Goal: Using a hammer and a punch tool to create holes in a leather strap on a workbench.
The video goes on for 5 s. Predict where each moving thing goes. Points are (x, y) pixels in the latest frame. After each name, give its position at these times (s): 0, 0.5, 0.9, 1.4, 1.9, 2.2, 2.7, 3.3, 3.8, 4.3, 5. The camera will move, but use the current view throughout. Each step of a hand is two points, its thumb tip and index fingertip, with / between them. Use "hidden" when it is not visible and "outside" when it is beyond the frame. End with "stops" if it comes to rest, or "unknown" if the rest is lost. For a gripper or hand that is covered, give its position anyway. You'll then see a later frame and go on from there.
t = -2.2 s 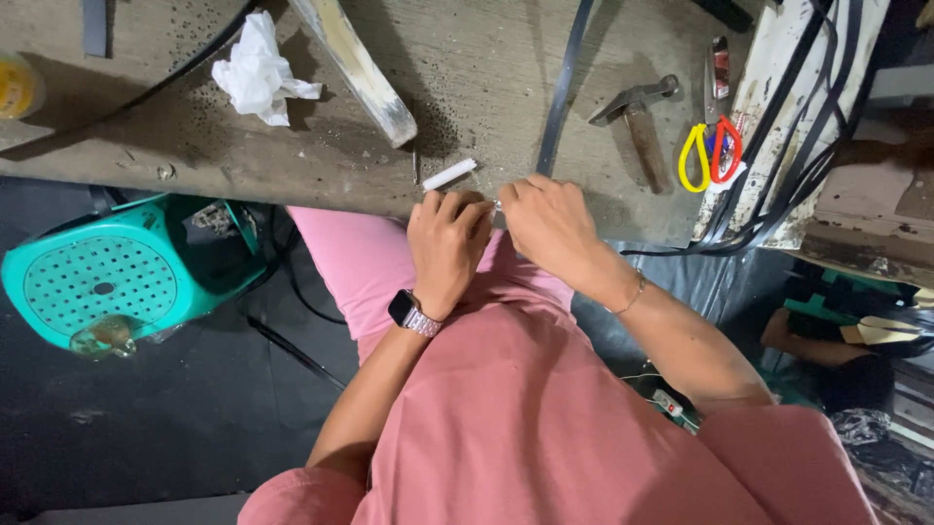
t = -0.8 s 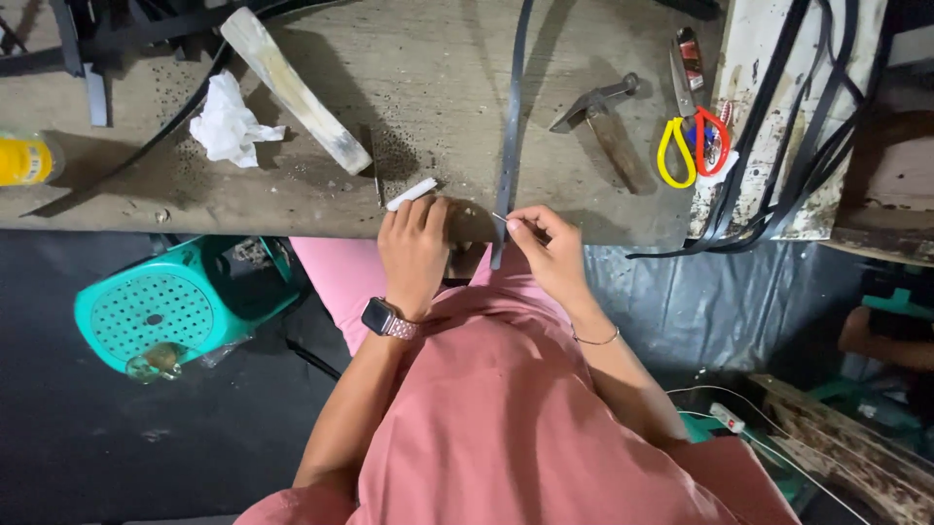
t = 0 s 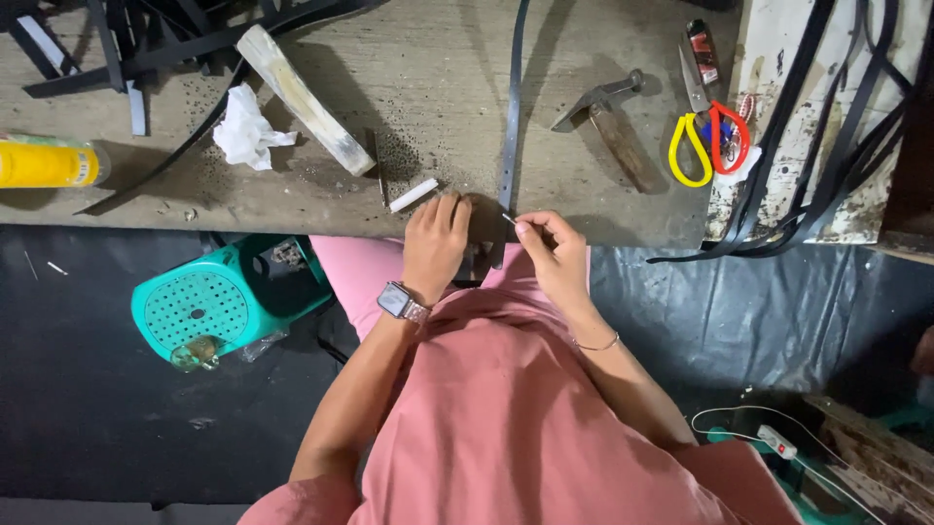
wooden-handled hammer: (609, 124) (609, 124) (609, 124) (609, 124) (609, 124) (609, 124) (609, 124) (609, 124) (609, 124) (610, 129) (596, 184)
thin metal punch tool: (514, 222) (506, 215) (502, 219) (541, 262) (503, 232) (509, 240) (463, 153) (491, 131) (496, 134) (511, 145) (514, 149)
left hand: (461, 210)/(464, 205) (324, 186)/(329, 183) (452, 233)/(457, 221) (428, 227)/(438, 209) (481, 248)/(493, 231) (488, 241)/(498, 233) (472, 152)/(485, 162) (497, 137)/(505, 134) (502, 141)/(510, 136) (506, 152)/(515, 152) (506, 157)/(508, 162)
right hand: (519, 226)/(515, 221) (510, 222)/(509, 217) (510, 219)/(506, 218) (552, 253)/(530, 268) (516, 244)/(523, 228) (504, 253)/(506, 218) (505, 187)/(513, 145) (508, 187)/(520, 156) (510, 188)/(517, 151) (607, 147)/(629, 134) (579, 208)/(602, 222)

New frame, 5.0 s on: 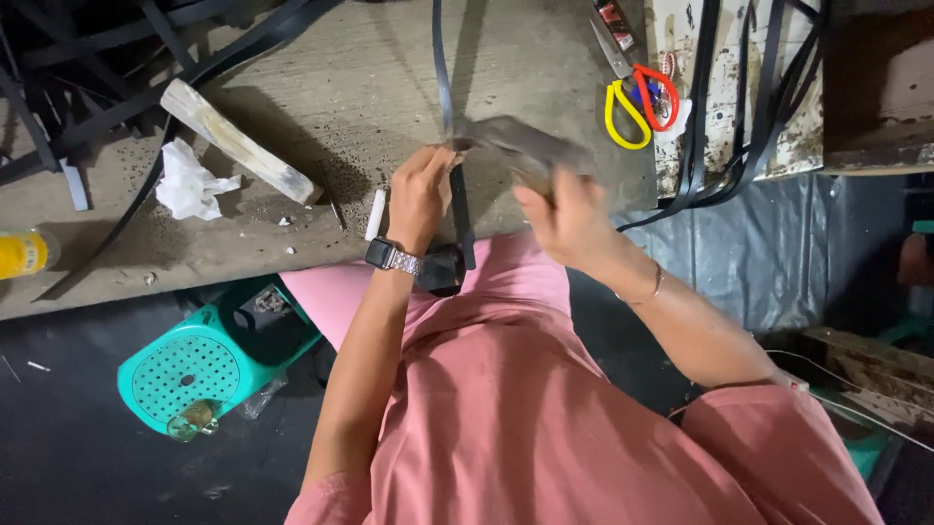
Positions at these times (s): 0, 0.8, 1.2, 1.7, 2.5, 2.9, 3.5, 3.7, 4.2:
wooden-handled hammer: (534, 163) (547, 103) (547, 103) (547, 103) (543, 104) (502, 143) (541, 108) stops
thin metal punch tool: (455, 149) (413, 127) (433, 146) (439, 145) (450, 148) (454, 152) (456, 151) (458, 150) (422, 134)
left hand: (450, 158)/(452, 163) (416, 129)/(431, 135) (439, 147)/(446, 150) (439, 150)/(449, 145) (437, 158)/(452, 164) (446, 157)/(457, 161) (451, 158)/(455, 161) (450, 155)/(456, 162) (426, 137)/(435, 137)
right hand: (524, 190)/(550, 199) (459, 183)/(460, 149) (459, 197)/(466, 169) (460, 198)/(465, 170) (535, 136)/(562, 98) (499, 168)/(514, 145) (534, 133)/(557, 105) (535, 132)/(546, 93) (451, 190)/(459, 149)

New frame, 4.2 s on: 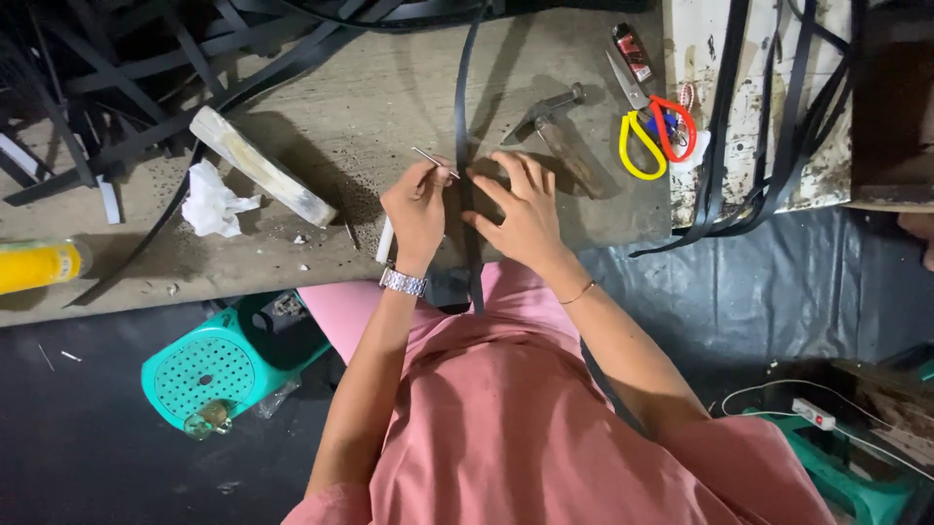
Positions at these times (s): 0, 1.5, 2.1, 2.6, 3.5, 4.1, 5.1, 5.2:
wooden-handled hammer: (555, 139) (558, 136) (552, 192) (554, 134) stops
thin metal punch tool: (435, 162) (464, 176) (469, 178) (464, 177) (447, 170) (453, 170) (456, 171) (462, 178)
left hand: (439, 165)/(447, 165) (452, 185)/(466, 182) (453, 187)/(467, 185) (453, 183)/(465, 184) (448, 176)/(458, 174) (449, 181)/(460, 176) (454, 177)/(457, 180) (460, 180)/(462, 185)
right hand: (462, 215)/(471, 176) (556, 155)/(580, 136) (551, 219)/(556, 203) (543, 162)/(553, 136) (464, 226)/(470, 185) (464, 226)/(472, 185) (465, 230)/(481, 191) (474, 232)/(487, 195)

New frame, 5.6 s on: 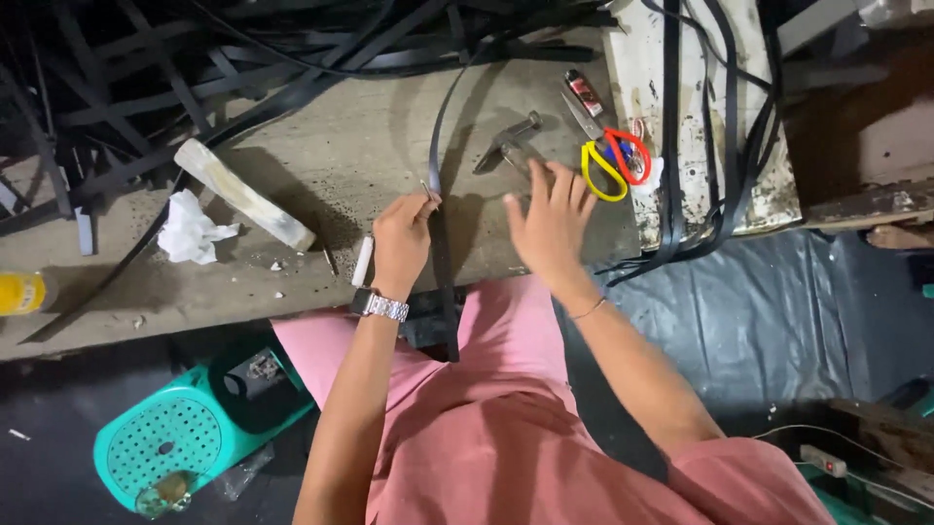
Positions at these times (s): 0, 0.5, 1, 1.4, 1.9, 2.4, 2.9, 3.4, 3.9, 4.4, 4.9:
wooden-handled hammer: (520, 157) (493, 172) (467, 193) (509, 149) (513, 147) (513, 147) (513, 147) (480, 189) (481, 186) (521, 151) (521, 151)
thin metal punch tool: (429, 193) (435, 195) (440, 199) (437, 194) (403, 183) (421, 191) (430, 197) (437, 200) (436, 199) (434, 200) (416, 181)
left hand: (427, 207)/(436, 201) (428, 204)/(439, 206) (430, 205)/(438, 209) (431, 204)/(439, 206) (408, 186)/(413, 190) (423, 199)/(433, 197) (423, 211)/(435, 206) (423, 211)/(437, 211) (427, 209)/(437, 211) (430, 209)/(435, 211) (419, 184)/(426, 186)
right hand: (510, 202)/(532, 166) (492, 210)/(507, 205) (481, 219)/(501, 222) (515, 182)/(524, 155) (434, 238)/(436, 195) (437, 247)/(439, 201) (489, 185)/(511, 158) (483, 222)/(505, 229) (498, 213)/(513, 218) (449, 229)/(439, 187) (434, 240)/(441, 193)

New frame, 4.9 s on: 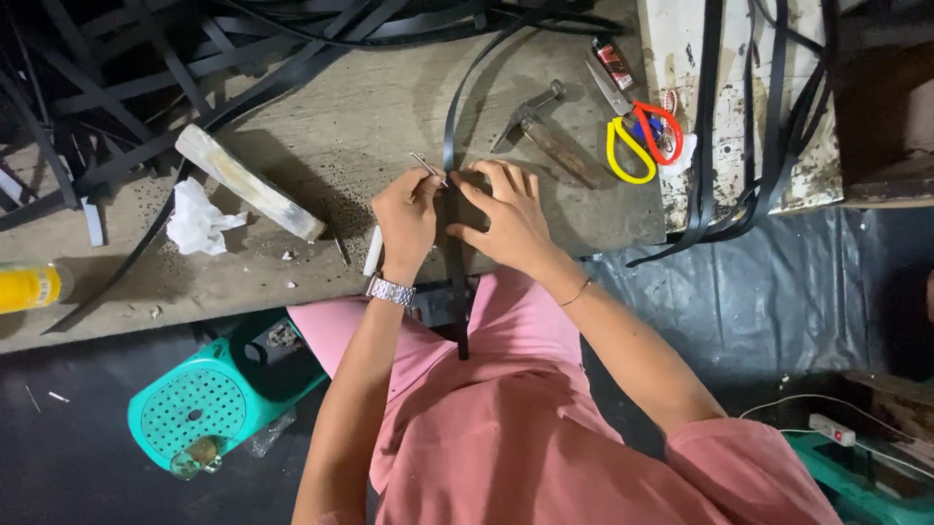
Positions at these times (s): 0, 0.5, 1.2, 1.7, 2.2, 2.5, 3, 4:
wooden-handled hammer: (541, 136) (541, 136) (483, 171) (525, 141) (548, 139) (548, 139) (548, 139) (486, 151)
thin metal punch tool: (429, 169) (442, 170) (449, 177) (443, 177) (447, 174) (427, 144) (435, 144) (449, 160)
left hand: (433, 172)/(440, 174) (436, 180)/(445, 175) (442, 184)/(449, 183) (445, 180)/(448, 181) (443, 174)/(446, 180) (431, 149)/(438, 153) (435, 157)/(443, 154) (438, 171)/(449, 172)
right hand: (448, 230)/(456, 180) (458, 223)/(462, 178) (491, 197)/(507, 185) (521, 169)/(540, 151) (445, 206)/(459, 167) (450, 209)/(459, 170) (450, 208)/(462, 172) (492, 175)/(508, 160)

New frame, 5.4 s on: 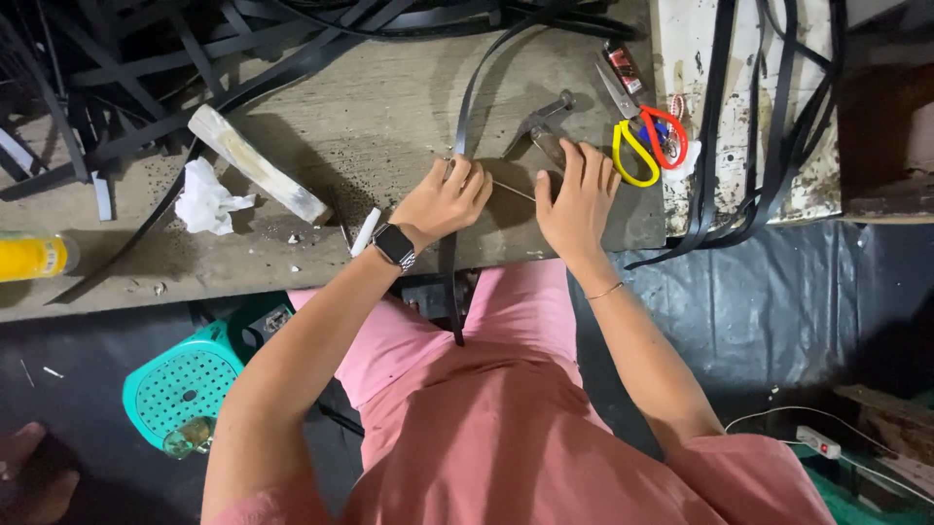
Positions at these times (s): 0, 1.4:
left hand: (467, 172)/(478, 175) (422, 150)/(441, 135)
right hand: (544, 170)/(562, 143) (688, 230)/(710, 199)

